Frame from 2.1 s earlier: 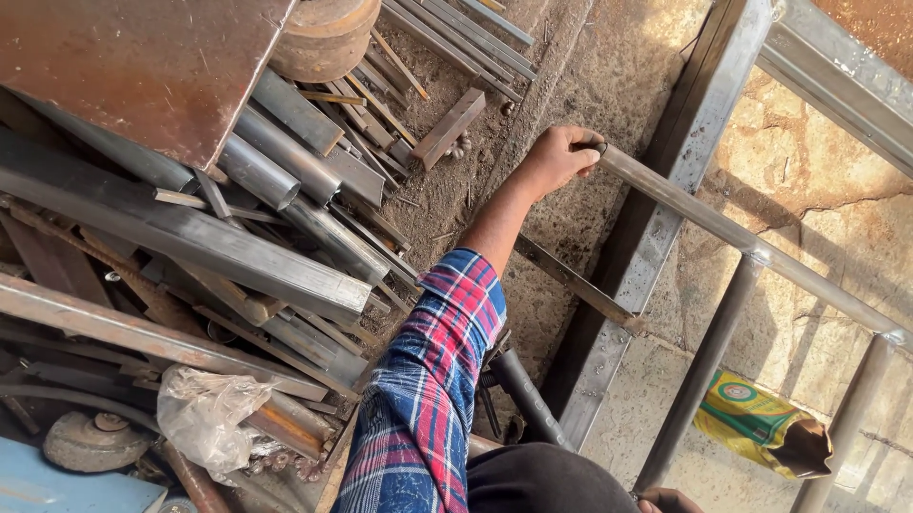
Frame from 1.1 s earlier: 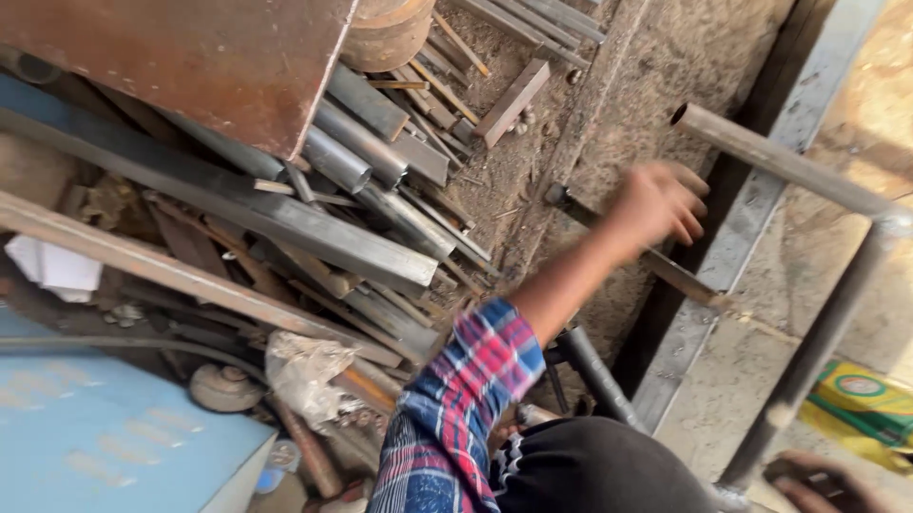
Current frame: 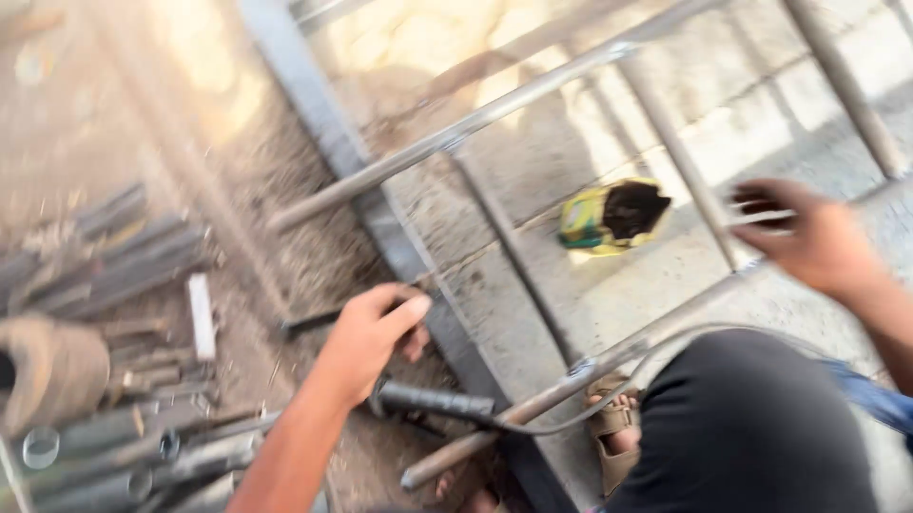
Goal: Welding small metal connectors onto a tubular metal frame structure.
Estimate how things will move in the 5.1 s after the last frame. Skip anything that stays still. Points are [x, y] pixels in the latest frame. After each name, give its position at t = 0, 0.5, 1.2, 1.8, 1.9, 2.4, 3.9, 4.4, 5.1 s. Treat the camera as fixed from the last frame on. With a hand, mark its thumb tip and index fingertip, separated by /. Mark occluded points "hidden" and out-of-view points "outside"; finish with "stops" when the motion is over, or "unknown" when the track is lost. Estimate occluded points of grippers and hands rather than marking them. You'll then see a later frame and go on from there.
yellow and green tin of metal parts: [613, 217] [637, 203] [618, 168] [534, 187] [491, 201] [240, 309] [301, 313] [213, 338] [348, 463]
left hand: [421, 302]/[429, 308] [628, 258]/[580, 258] [581, 211]/[557, 161] [483, 392]/[417, 308] [458, 446]/[354, 397] [222, 504]/[208, 408] [252, 457]/[308, 380] outside outside
right hand: [736, 231]/[742, 190] [639, 235]/[664, 169] [706, 131]/[602, 110] outside/[407, 84] outside/[351, 81] [61, 124]/[126, 203] [324, 219]/[178, 245] [193, 350]/[194, 365] [226, 501]/outside

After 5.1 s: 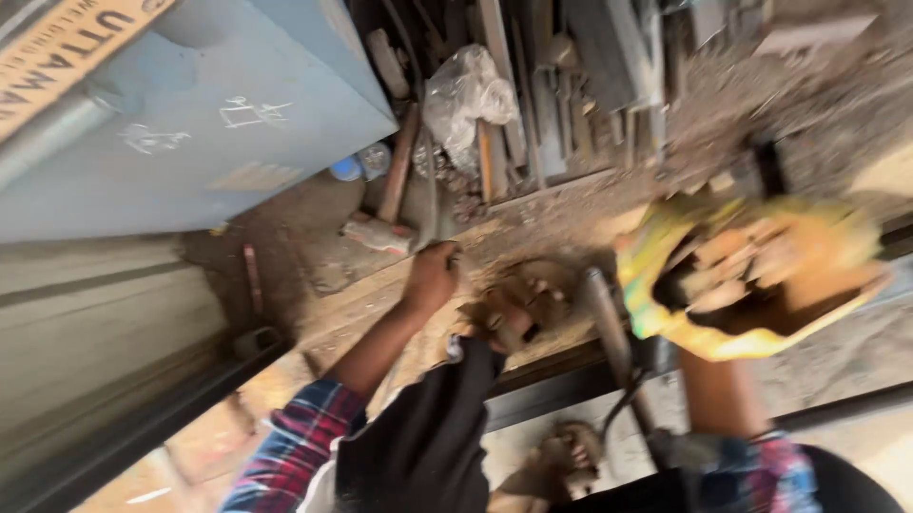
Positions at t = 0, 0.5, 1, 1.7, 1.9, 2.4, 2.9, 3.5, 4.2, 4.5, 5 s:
yellow and green tin of metal parts: [749, 274] [667, 315] [625, 281] [666, 253] [666, 256] [617, 258] [636, 232] [641, 255] [616, 250] [624, 243] [653, 252]
short thin metal rod: hidden hidden hidden hidden hidden hidden hidden [608, 265] [572, 217] [470, 151] [530, 150]
left hand: [452, 261]/[459, 246] [510, 239]/[503, 222] [563, 229]/[605, 236] [595, 294]/[625, 222] [592, 301]/[631, 231] [558, 274]/[586, 205] [585, 270]/[583, 237] [581, 302]/[569, 215] [561, 236]/[530, 241] [441, 173]/[450, 199] [530, 160]/[522, 182]
right hand: [851, 170]/[741, 138] [745, 259]/[633, 221] [716, 238]/[646, 233] [744, 188]/[625, 198] [744, 184]/[622, 192] [735, 188]/[626, 204] [716, 205]/[625, 189] [759, 180]/[615, 166] [702, 202]/[629, 179] [725, 195]/[649, 165] [767, 212]/[686, 183]

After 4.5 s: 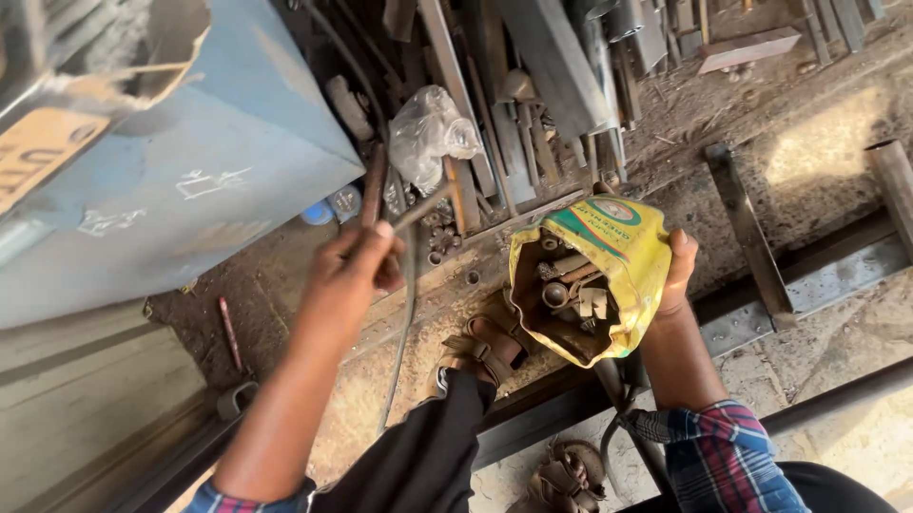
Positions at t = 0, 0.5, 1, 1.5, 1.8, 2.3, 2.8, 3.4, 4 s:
yellow and green tin of metal parts: [589, 279] [620, 282] [633, 309] [652, 306] [599, 276] [614, 287] [599, 276] [583, 283] [628, 290]
short thin metal rod: [421, 209] [485, 191] hidden hidden hidden hidden hidden hidden hidden
small round metal cap: hidden hidden hidden hidden hidden hidden hidden [536, 242] [543, 211]
left hand: [393, 236]/[407, 260] [486, 203]/[481, 223] [585, 315]/[594, 244] [586, 331]/[598, 239] [528, 242]/[534, 210] [553, 309]/[557, 232] [549, 286]/[545, 239] [538, 251]/[541, 245] [535, 241]/[558, 192]
right hand: [682, 229]/[605, 196] [724, 239]/[643, 208] [773, 282]/[692, 246] [779, 245]/[658, 193] [729, 234]/[619, 209] [726, 206]/[620, 194] [678, 218]/[607, 196] [666, 235]/[623, 228] [725, 258]/[683, 250]

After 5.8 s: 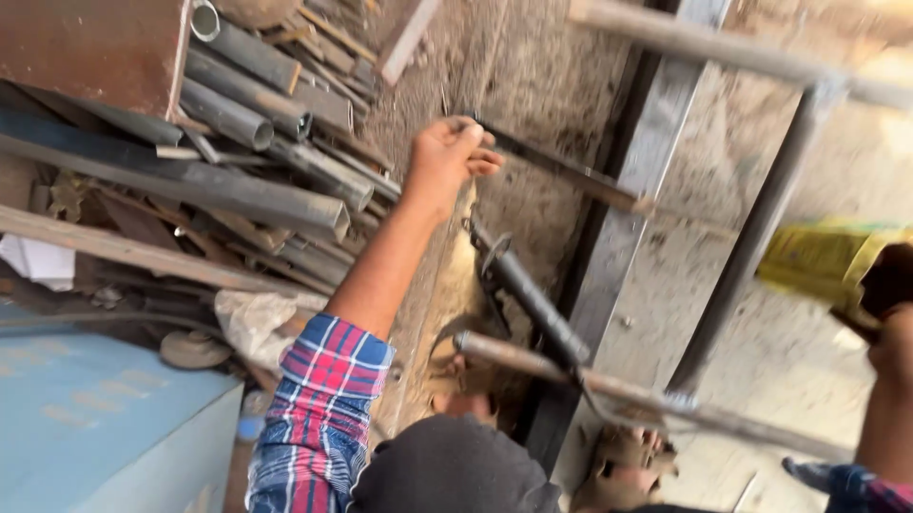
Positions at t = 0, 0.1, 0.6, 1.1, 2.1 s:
yellow and green tin of metal parts: [835, 268] [844, 262] [867, 237] [856, 248] [837, 253]
small round metal cap: [465, 128] [494, 103] [562, 44] [574, 45] [570, 44]
left hand: [474, 126]/[478, 120] [500, 98]/[507, 98] [562, 52]/[568, 36] [578, 58]/[570, 22] [574, 49]/[580, 37]
right hand: [886, 267]/[889, 254] [894, 266]/[895, 254] outside/[910, 258] outside/[903, 271] [909, 241]/[886, 269]

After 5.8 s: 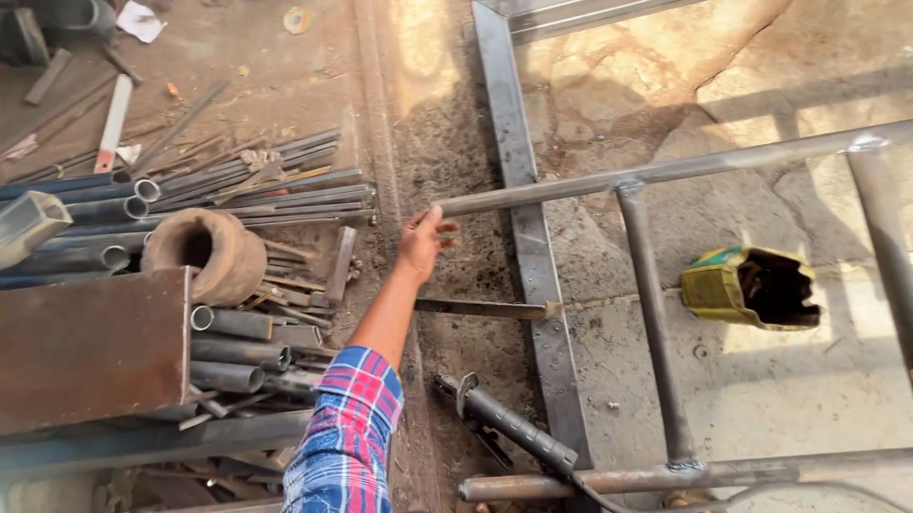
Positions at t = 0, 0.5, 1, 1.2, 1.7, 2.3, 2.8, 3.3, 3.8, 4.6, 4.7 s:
yellow and green tin of metal parts: [749, 288] [749, 288] [749, 288] [749, 288] [799, 303] [807, 315] outside [881, 379] [878, 363] stops
small round metal cap: [432, 209] [428, 221] [468, 222] hidden hidden hidden hidden hidden [769, 348] [832, 362] [819, 356]
left hand: [437, 210]/[444, 211] [427, 227]/[432, 218] [468, 251]/[471, 228] [452, 258]/[457, 249] [529, 341]/[526, 333] [719, 333]/[709, 332] [820, 365]/[813, 333] [794, 372]/[789, 348] [792, 353]/[773, 341] [830, 357]/[839, 355] [813, 349]/[823, 346]

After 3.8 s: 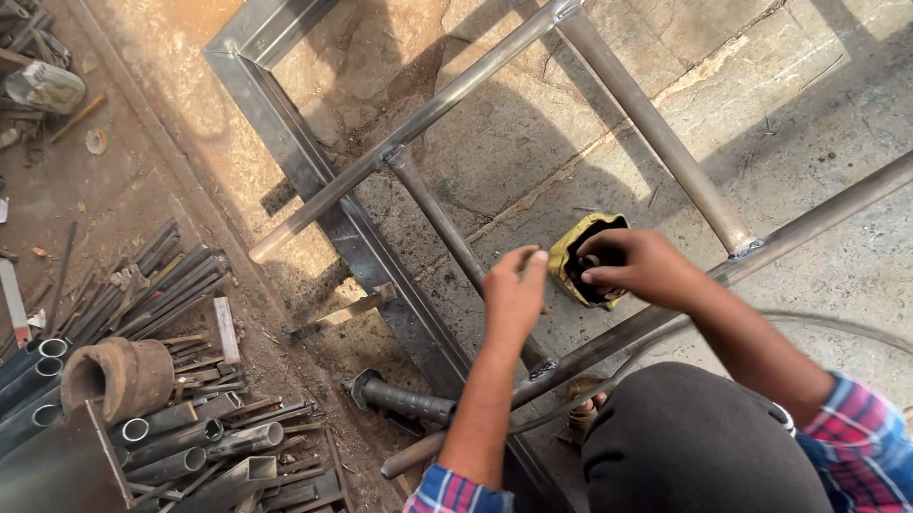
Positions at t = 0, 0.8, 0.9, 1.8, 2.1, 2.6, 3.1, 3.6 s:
yellow and green tin of metal parts: [591, 259] [591, 259] [591, 259] [591, 259] [591, 259] [591, 259] [591, 250] [583, 237]
small round metal cap: [534, 258] [545, 269] [533, 269] [547, 298] [549, 301] [518, 295] hidden hidden
small round metal cap: [589, 262] [562, 289] [568, 281] [546, 287] [548, 292] [661, 209] hidden hidden
left hand: [548, 256]/[539, 247] [541, 266]/[549, 259] [526, 265]/[533, 257] [547, 307]/[542, 286] [553, 313]/[543, 291] [539, 293]/[533, 277] [563, 279]/[571, 270] [514, 279]/[506, 274]
right hand: [593, 277]/[587, 258] [574, 244]/[533, 258] [580, 245]/[543, 252] [563, 301]/[549, 279] [559, 311]/[547, 286] [663, 214]/[649, 197] [635, 289]/[623, 204] [591, 273]/[625, 191]

